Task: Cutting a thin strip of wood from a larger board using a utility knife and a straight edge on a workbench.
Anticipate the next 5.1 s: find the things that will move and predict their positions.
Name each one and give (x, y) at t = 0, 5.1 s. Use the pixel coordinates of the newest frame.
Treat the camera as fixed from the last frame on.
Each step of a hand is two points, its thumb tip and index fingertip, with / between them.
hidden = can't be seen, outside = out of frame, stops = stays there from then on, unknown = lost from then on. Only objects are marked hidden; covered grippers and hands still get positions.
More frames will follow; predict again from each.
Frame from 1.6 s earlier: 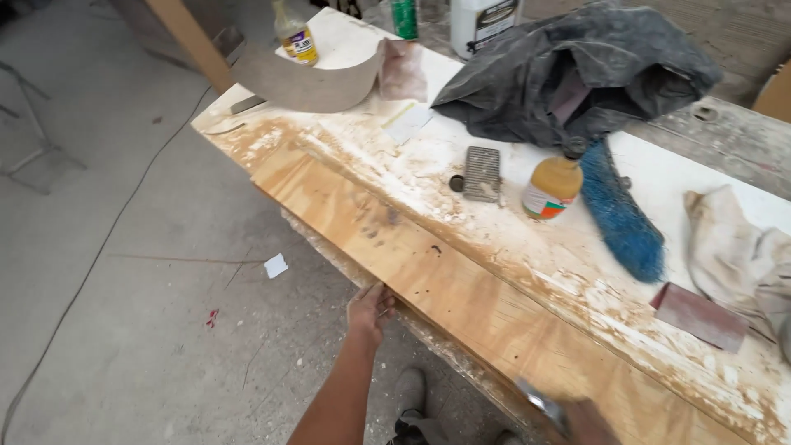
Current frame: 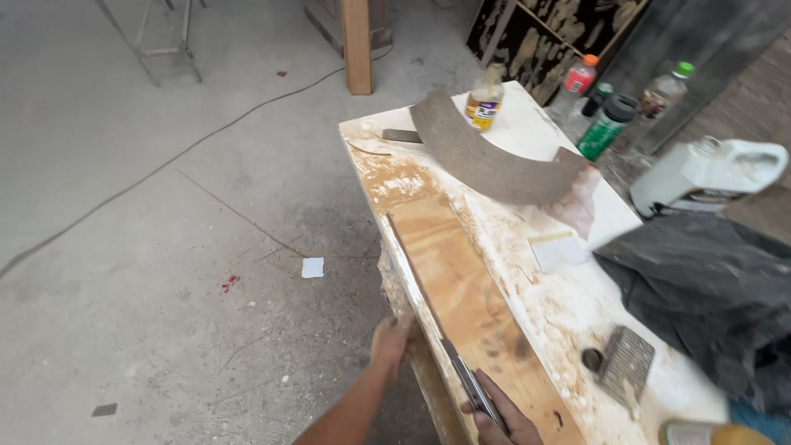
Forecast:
long plywood board: (484, 321) (451, 263)
utility knife: (472, 386) (448, 306)
left hand: (412, 314)/(396, 315) (391, 229)/(372, 232)
right hand: (468, 398)/(468, 360) (486, 339)/(471, 325)

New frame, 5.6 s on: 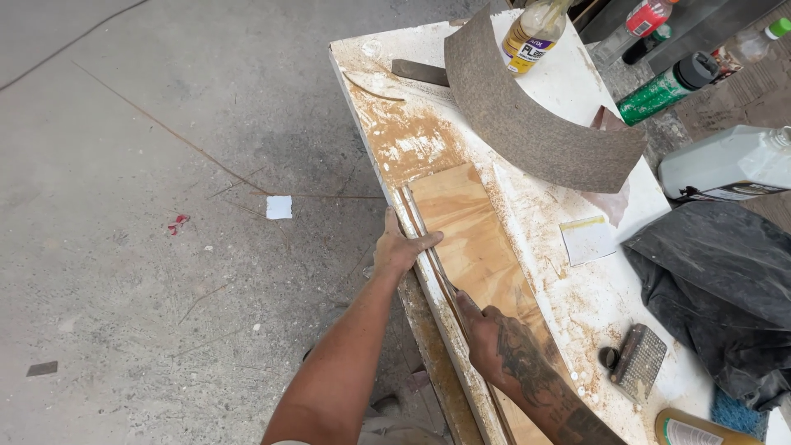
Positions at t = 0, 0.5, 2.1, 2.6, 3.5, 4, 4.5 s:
long plywood board: (482, 266) (486, 280) (490, 283) (486, 280) (486, 276) (489, 286) (497, 307)
utility knife: (454, 290) (468, 317) (474, 328) (463, 309) (475, 308) (477, 333) (490, 366)
thin brown wood strip: (447, 297) (454, 302) (460, 305) (456, 300) (459, 298) (458, 305) (460, 316)
left hand: (442, 231)/(385, 207) (443, 235)/(387, 211) (441, 233)/(385, 216) (441, 233)/(386, 213) (442, 233)/(387, 217) (441, 233)/(386, 216) (442, 237)/(392, 225)
right hand: (500, 317)/(486, 309) (492, 324)/(500, 355) (483, 330)/(497, 364) (511, 334)/(484, 327) (488, 329)/(496, 331) (485, 342)/(506, 365) (526, 376)/(535, 396)

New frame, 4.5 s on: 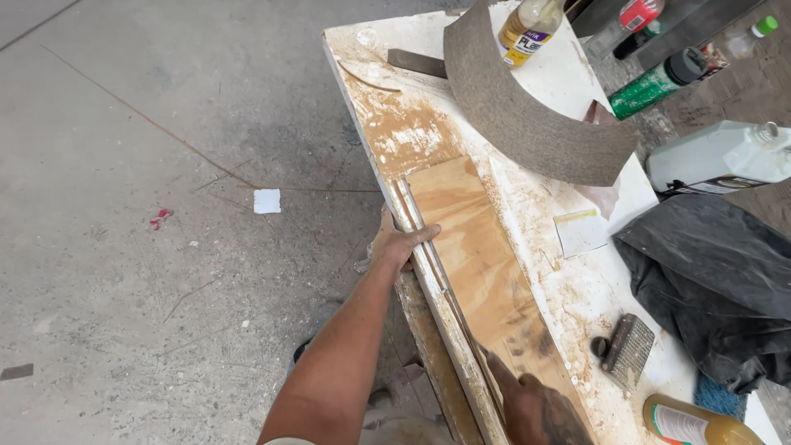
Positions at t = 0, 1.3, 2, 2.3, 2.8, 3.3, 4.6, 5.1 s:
long plywood board: (494, 294) (510, 325) (535, 373) (534, 366) (535, 376) (544, 386) (562, 439) outside
utility knife: (484, 354) (495, 370) (512, 411) outside outside outside outside outside
thin brown wood strip: (454, 305) (469, 336) (492, 384) (494, 383) (494, 388) (498, 409) outside outside
left hand: (440, 226)/(388, 214) (466, 294)/(415, 278) (512, 374)/(440, 338) (499, 364)/(443, 334) (505, 367)/(439, 334) (502, 418)/(452, 369) outside/(459, 394) outside
right hand: (520, 363)/(528, 381) (544, 423)/(514, 396) outside/(517, 413) outside outside outside outside outside

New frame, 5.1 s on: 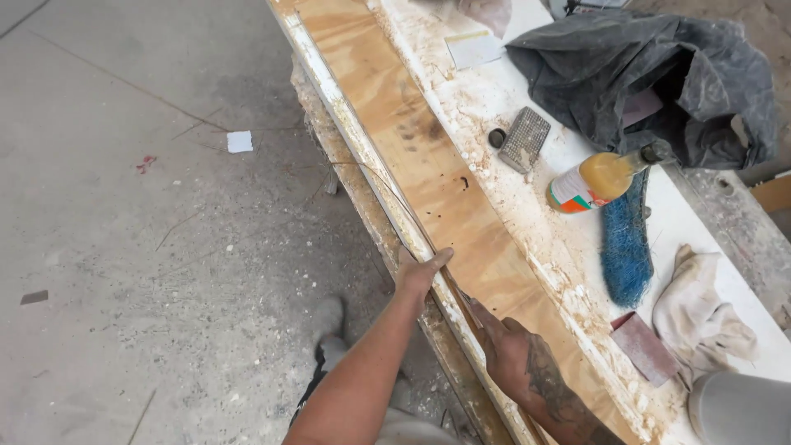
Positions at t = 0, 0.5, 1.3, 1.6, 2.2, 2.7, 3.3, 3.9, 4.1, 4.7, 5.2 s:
long plywood board: (470, 229) (469, 230) (467, 227) (470, 232) (475, 244) (471, 244) (478, 251) (483, 255) (479, 257) (483, 261) (482, 263)
utility knife: (467, 300) (480, 316) (470, 294) (506, 356) (510, 365) outside (526, 406) outside (549, 432) outside outside
thin brown wood strip: (440, 265) (443, 269) (445, 268) (446, 270) (456, 286) (455, 288) (459, 296) (458, 294) (454, 293) (461, 299) (459, 298)
left hand: (453, 249)/(396, 247) (454, 253)/(401, 244) (453, 251)/(401, 245) (454, 250)/(400, 244) (493, 320)/(433, 309) (494, 323)/(431, 305) stops
right hand: (485, 330)/(473, 301) (528, 327)/(528, 354) (481, 299)/(498, 327) (533, 376)/(531, 375) (529, 402)/(514, 366) outside outside/(528, 406) outside outside/(559, 438) outside outside

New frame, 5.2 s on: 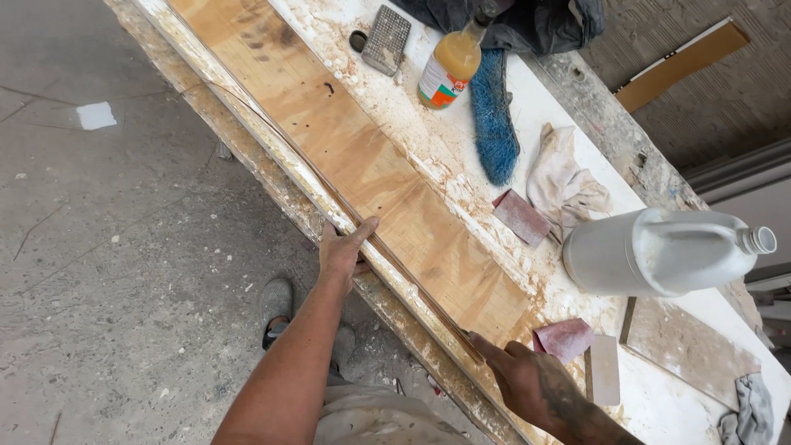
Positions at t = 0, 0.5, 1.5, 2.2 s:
utility knife: (467, 335) (511, 376) (478, 339) (512, 379)
right hand: (495, 364)/(474, 333) (535, 408)/(513, 372) (505, 371)/(483, 338) (538, 407)/(513, 373)

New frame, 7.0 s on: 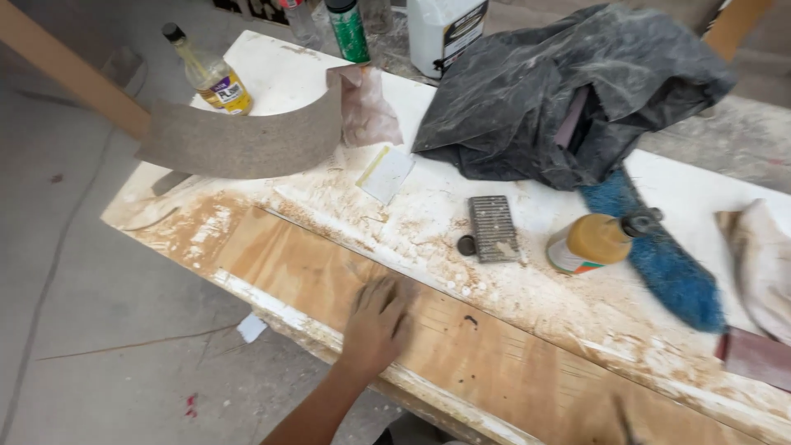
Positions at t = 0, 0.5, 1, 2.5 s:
long plywood board: (488, 352) (343, 310) (302, 307) (276, 292)
utility knife: hidden hidden (382, 285) (303, 275)
left hand: (410, 315)/(407, 300) (413, 318)/(405, 312) (251, 277)/(249, 270) (221, 245)/(210, 242)

